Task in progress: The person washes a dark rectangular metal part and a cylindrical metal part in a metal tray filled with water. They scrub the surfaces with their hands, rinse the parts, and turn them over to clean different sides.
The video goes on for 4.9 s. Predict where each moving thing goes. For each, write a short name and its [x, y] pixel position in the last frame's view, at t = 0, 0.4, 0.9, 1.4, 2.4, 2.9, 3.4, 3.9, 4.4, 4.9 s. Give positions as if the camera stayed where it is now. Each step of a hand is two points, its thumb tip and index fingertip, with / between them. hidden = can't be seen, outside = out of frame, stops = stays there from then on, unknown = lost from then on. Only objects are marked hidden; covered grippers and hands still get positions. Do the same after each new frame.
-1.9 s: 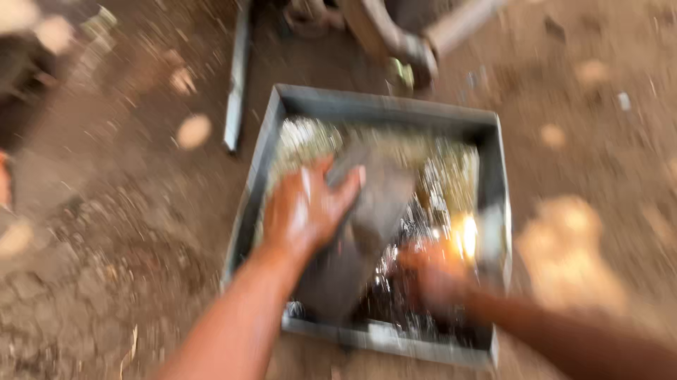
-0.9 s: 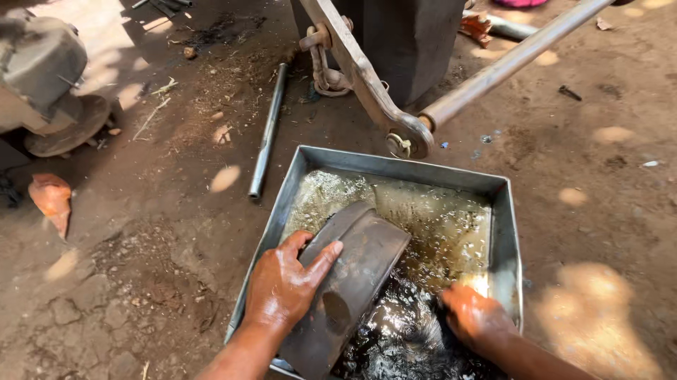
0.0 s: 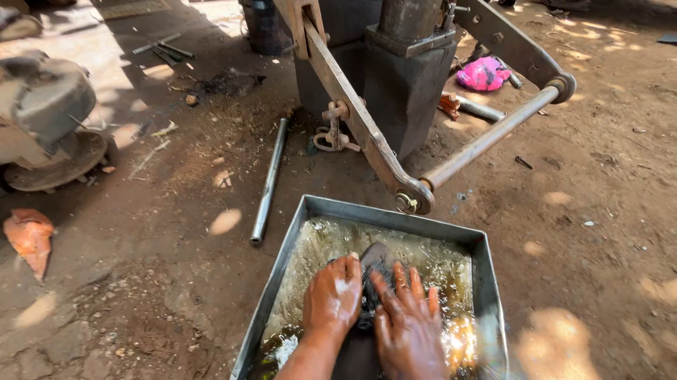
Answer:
dark cylindrical metal drum: [365, 322] [364, 326] [375, 311] [369, 314] [372, 313] [369, 304] [365, 318] [374, 306] [374, 312] [372, 319]
small dark scrubbing pad: [374, 287] [375, 260] [388, 274] [387, 273] [385, 270] [382, 264] hidden hidden hidden hidden
left hand: [357, 254]/[357, 271] [363, 255]/[354, 266] [370, 239]/[356, 245] [377, 226]/[364, 238] [381, 238]/[359, 252] [370, 236]/[354, 257] [370, 238]/[358, 255] [362, 242]/[358, 261] [353, 244]/[354, 274] [358, 228]/[356, 261]
right hand: [383, 303]/[382, 273] [382, 286]/[384, 256] [391, 295]/[398, 269] [380, 238]/[392, 212] [385, 292]/[391, 257] [386, 284]/[395, 251] [386, 322]/[391, 282] [389, 294]/[391, 257] [381, 242]/[378, 227] [386, 224]/[386, 219]

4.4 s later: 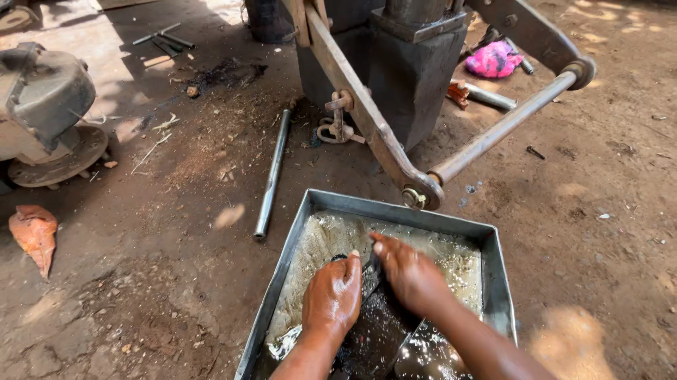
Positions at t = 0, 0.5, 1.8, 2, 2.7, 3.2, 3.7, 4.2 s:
small dark scrubbing pad: hidden hidden [406, 249] [408, 255] [396, 259] [393, 276] [374, 323] hidden
left hand: [354, 252]/[355, 282] [358, 235]/[357, 269] [375, 237]/[353, 270] [380, 243]/[354, 262] [371, 240]/[352, 257] [368, 242]/[353, 260] [368, 248]/[353, 267] [367, 243]/[351, 259]
right hand: [382, 249]/[379, 232] [387, 229]/[387, 224] [421, 259]/[423, 249] [409, 258]/[411, 262] [408, 271]/[415, 256] [409, 292]/[410, 271] [380, 365]/[373, 329] outside/[421, 373]

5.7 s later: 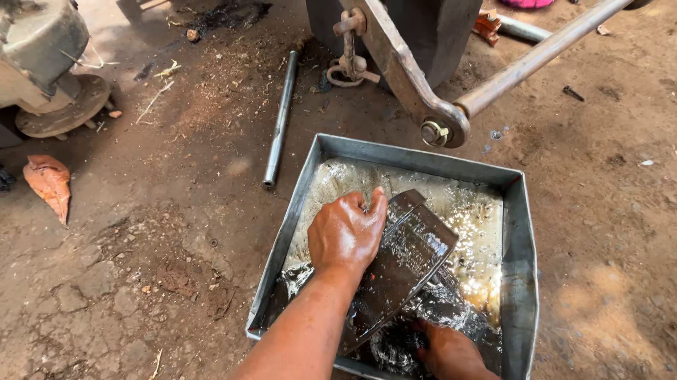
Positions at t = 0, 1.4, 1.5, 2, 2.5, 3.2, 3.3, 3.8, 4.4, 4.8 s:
dark cylindrical metal drum: [389, 270] [393, 261] [394, 263] [387, 262] [389, 264] [382, 284] [393, 297] [390, 263] [393, 277] [400, 266]
small dark scrubbing pad: [413, 336] hidden hidden [427, 204] [422, 209] hidden hidden hidden hidden hidden
left hand: [380, 191]/[365, 222] [360, 203]/[360, 226] [360, 204]/[360, 226] [356, 206]/[351, 228] [363, 206]/[359, 228] [374, 201]/[373, 217] [383, 194]/[375, 215] [380, 185]/[370, 201] [400, 193]/[383, 208] [411, 197]/[378, 205]
right hand: [419, 355]/[417, 330] [420, 202]/[425, 195] [426, 199]/[429, 198] [425, 206]/[427, 213] [419, 195]/[416, 196] [390, 205]/[399, 179] [400, 186]/[425, 166] [417, 200]/[423, 183] [432, 232]/[431, 212] [458, 233]/[450, 215]

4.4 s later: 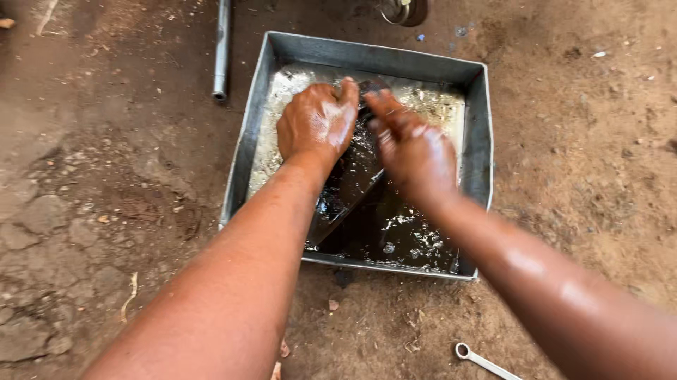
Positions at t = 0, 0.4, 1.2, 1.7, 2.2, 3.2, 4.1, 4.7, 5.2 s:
dark cylindrical metal drum: [349, 169] [354, 156] [360, 155] [361, 153] [344, 157] [320, 146] [362, 128] [347, 127] [351, 127]
small dark scrubbing pad: hidden hidden [393, 100] [390, 110] [375, 97] [343, 99] [395, 89] [390, 75] [386, 63]
left hand: [350, 77]/[335, 100] [360, 77]/[330, 96] [356, 88]/[327, 110] [355, 90]/[329, 112] [328, 111]/[301, 137] [325, 147]/[306, 164] [343, 80]/[326, 99] [330, 88]/[320, 115] [345, 62]/[332, 93]
right hand: [385, 120]/[385, 100] [412, 118]/[405, 101] [399, 98]/[392, 85] [408, 119]/[398, 105] [370, 102]/[371, 89] [354, 107]/[351, 88] [397, 90]/[398, 74] [371, 122]/[366, 96] [366, 118]/[366, 83]

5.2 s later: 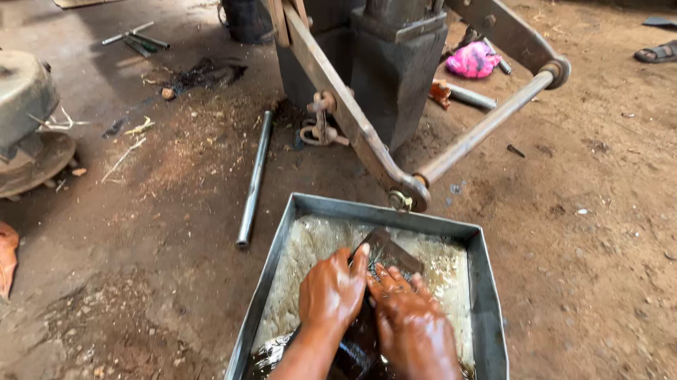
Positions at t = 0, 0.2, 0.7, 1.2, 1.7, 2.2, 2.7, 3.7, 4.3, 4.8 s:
dark cylindrical metal drum: [368, 304] [379, 296] [368, 315] [383, 308] [371, 299] [368, 301] [370, 309] [380, 307] [373, 300] [375, 302]
small dark scrubbing pad: [396, 239] [395, 235] [397, 248] [409, 238] [401, 240] [394, 242] [386, 244] [425, 282] outside outside
left hand: [364, 249]/[350, 268] [361, 257]/[347, 276] [364, 245]/[350, 262] [363, 254]/[352, 271] [334, 243]/[339, 273] [338, 247]/[339, 272] [360, 235]/[349, 248] [370, 241]/[354, 258] [361, 232]/[344, 252] [359, 235]/[343, 253]
right hand: [382, 295]/[382, 267] [396, 242]/[399, 232] [405, 263]/[405, 249] [406, 234]/[403, 232] [391, 244]/[387, 236] [395, 273]/[392, 255] [399, 253]/[405, 243] [442, 291]/[432, 277] outside/[388, 374] outside

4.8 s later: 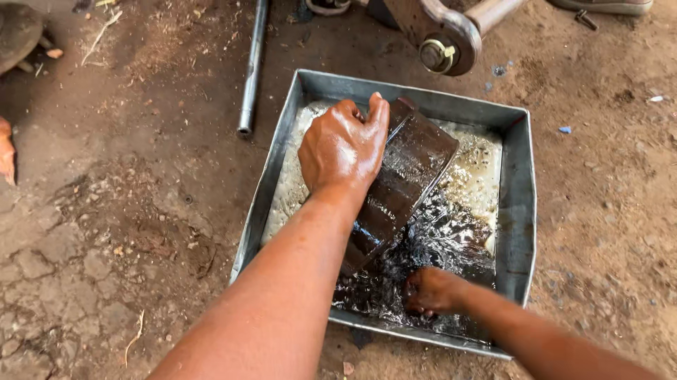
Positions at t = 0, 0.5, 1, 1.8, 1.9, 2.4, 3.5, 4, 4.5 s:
dark cylindrical metal drum: [394, 182] [386, 185] [386, 189] [372, 209] [377, 194] [387, 189] [379, 202] [376, 190] [370, 199]
small dark scrubbing pad: [410, 290] [418, 270] [424, 252] [380, 146] hidden hidden hidden hidden [363, 130]
left hand: [379, 99]/[358, 127] [374, 103]/[356, 133] [372, 106]/[354, 137] [355, 108]/[359, 132] [354, 106]/[357, 130] [363, 110]/[357, 147] [356, 102]/[357, 128] [355, 101]/[352, 121] [348, 118]/[340, 138]
right hand: [404, 279]/[410, 280] [417, 275]/[416, 270] [429, 264]/[425, 255] [402, 155]/[405, 117] [405, 145]/[402, 107] [403, 112]/[409, 100] [366, 107]/[364, 104] [390, 110]/[393, 83] [367, 125]/[371, 94]

